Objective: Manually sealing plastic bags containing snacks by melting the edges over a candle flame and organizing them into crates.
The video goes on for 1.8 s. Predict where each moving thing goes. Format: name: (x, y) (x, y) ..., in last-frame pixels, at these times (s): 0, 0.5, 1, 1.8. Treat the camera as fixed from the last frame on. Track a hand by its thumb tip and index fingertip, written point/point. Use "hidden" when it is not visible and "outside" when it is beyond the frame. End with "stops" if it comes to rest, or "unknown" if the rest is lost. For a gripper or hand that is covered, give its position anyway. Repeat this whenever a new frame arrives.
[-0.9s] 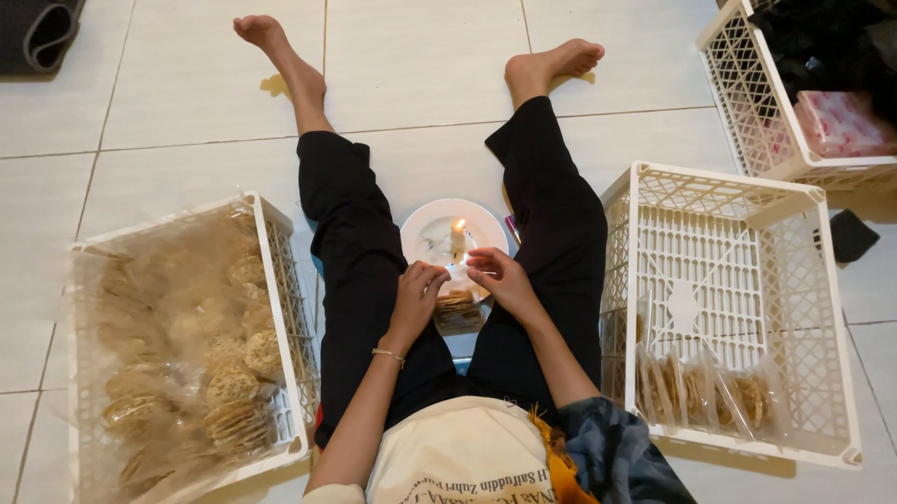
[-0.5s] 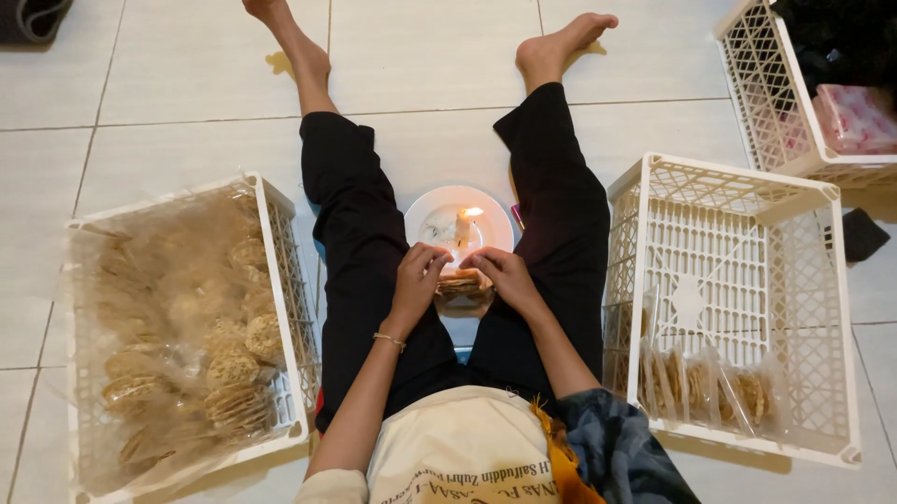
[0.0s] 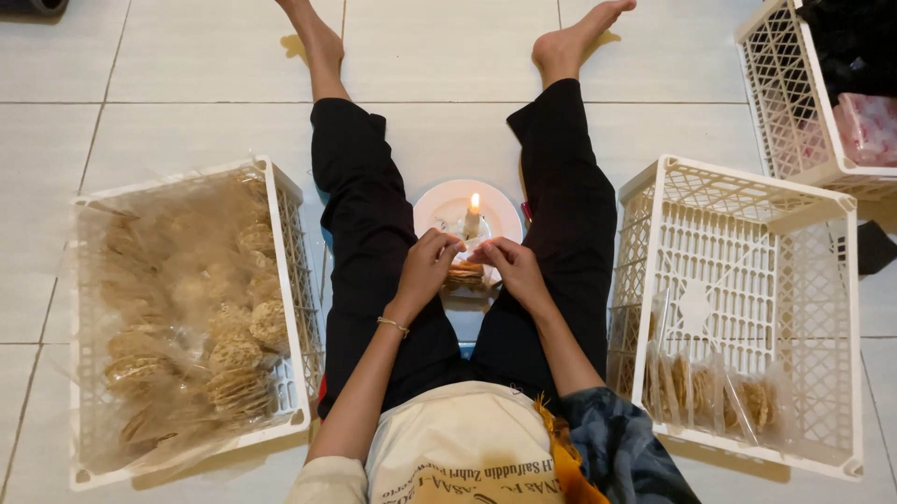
left hand: (463, 246)/(462, 248) (445, 231)/(426, 216) (430, 229)/(438, 238) (426, 213)/(433, 226)
right hand: (484, 244)/(475, 248) (493, 238)/(482, 244) (489, 229)/(479, 237) (486, 217)/(477, 226)

